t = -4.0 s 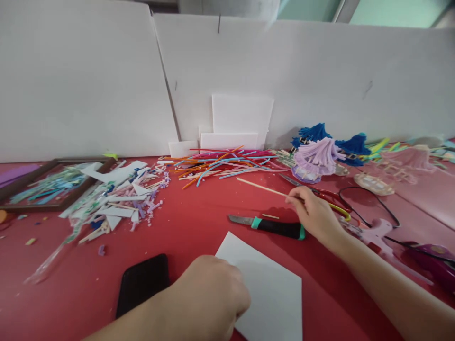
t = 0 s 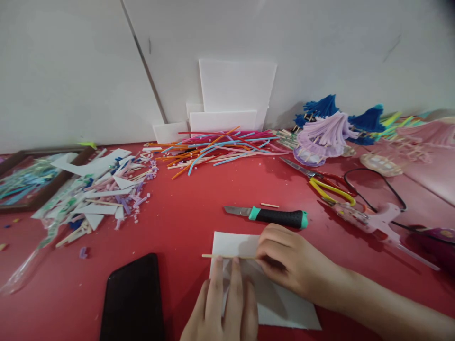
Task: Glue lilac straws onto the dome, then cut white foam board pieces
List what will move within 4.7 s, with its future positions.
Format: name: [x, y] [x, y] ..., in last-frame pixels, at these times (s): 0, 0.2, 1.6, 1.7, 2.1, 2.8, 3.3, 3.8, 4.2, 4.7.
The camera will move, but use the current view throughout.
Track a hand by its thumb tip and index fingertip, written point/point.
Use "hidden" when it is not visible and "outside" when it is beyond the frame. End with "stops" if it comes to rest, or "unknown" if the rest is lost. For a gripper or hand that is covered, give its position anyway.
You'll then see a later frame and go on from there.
left hand: [250, 316]/[248, 281] [235, 301]/[247, 280] unknown

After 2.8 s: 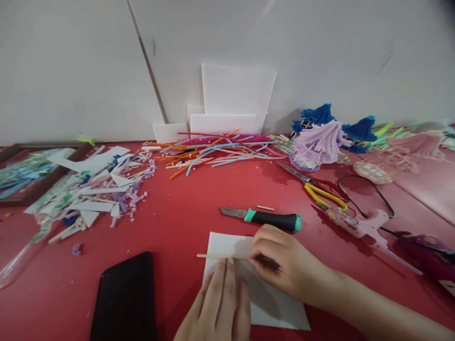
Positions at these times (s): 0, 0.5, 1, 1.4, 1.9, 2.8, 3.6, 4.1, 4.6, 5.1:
left hand: [242, 318]/[242, 281] [245, 317]/[243, 282] [252, 322]/[245, 283] [249, 321]/[244, 282] [255, 325]/[244, 284] [236, 314]/[242, 283] [239, 321]/[242, 285] [229, 307]/[241, 282] [230, 307]/[242, 281] [240, 319]/[242, 284]

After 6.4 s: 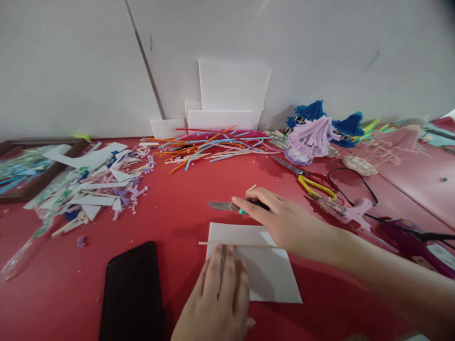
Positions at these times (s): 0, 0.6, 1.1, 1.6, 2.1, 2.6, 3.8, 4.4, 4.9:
white foam board piece: [249, 260] [249, 260] [249, 260] [249, 260] [249, 260] [249, 260] [249, 260] [252, 263] [247, 277]
long wooden stick: [240, 245] [240, 245] [240, 246] [240, 245] [240, 245] [240, 244] [244, 243] [246, 253] [257, 250]
black and teal utility knife: [247, 207] [251, 235] [251, 236] [256, 236] [263, 235] [278, 238] hidden [268, 197] [274, 202]
left hand: [251, 312]/[242, 265] [253, 313]/[242, 262] [254, 313]/[242, 262] [253, 314]/[243, 262] [253, 314]/[243, 262] [252, 313]/[242, 264] [234, 307]/[241, 263] [221, 305]/[229, 274] [181, 261]/[204, 241]
right hand: [266, 218]/[232, 203] [266, 249]/[228, 242] [269, 250]/[229, 243] [273, 250]/[236, 243] [283, 252]/[241, 244] [304, 250]/[257, 245] [341, 235]/[312, 217] [264, 206]/[252, 201] [254, 247]/[260, 245]

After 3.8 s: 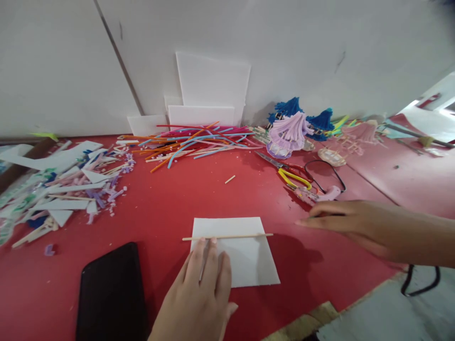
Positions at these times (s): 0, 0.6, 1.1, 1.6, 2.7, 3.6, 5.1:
white foam board piece: [231, 250] [231, 252] [226, 262] [227, 263] [222, 255] [221, 268] [218, 265]
long wooden stick: [227, 237] [229, 246] [240, 242] [243, 248] [215, 235] [208, 240] [207, 237]
left hand: [218, 298]/[224, 256] [205, 298]/[212, 267] [162, 260]/[188, 238] [225, 276]/[210, 229] [232, 287]/[246, 272] [238, 281]/[230, 255] [234, 278]/[229, 248]
right hand: [312, 220]/[288, 206] [245, 200]/[235, 196] [236, 239]/[242, 237] [243, 243]/[246, 243] [235, 230]/[223, 231] [245, 229]/[239, 237] [243, 229]/[240, 238]

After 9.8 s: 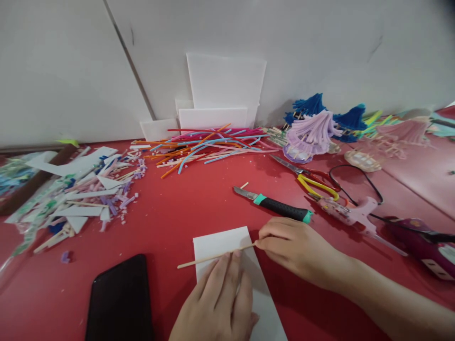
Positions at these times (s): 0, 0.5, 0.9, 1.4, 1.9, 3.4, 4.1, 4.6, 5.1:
left hand: [250, 303]/[246, 273] [253, 308]/[244, 273] [257, 311]/[244, 273] [264, 319]/[244, 272] [264, 321]/[243, 271] [263, 327]/[243, 272] unknown
right hand: [264, 244]/[258, 252] [262, 246]/[258, 253] [262, 246]/[258, 253] [263, 244]/[258, 251] [264, 242]/[260, 252] [265, 244]/[267, 257] [267, 249]/[264, 260] [269, 250]/[259, 259] [267, 250]/[260, 258]

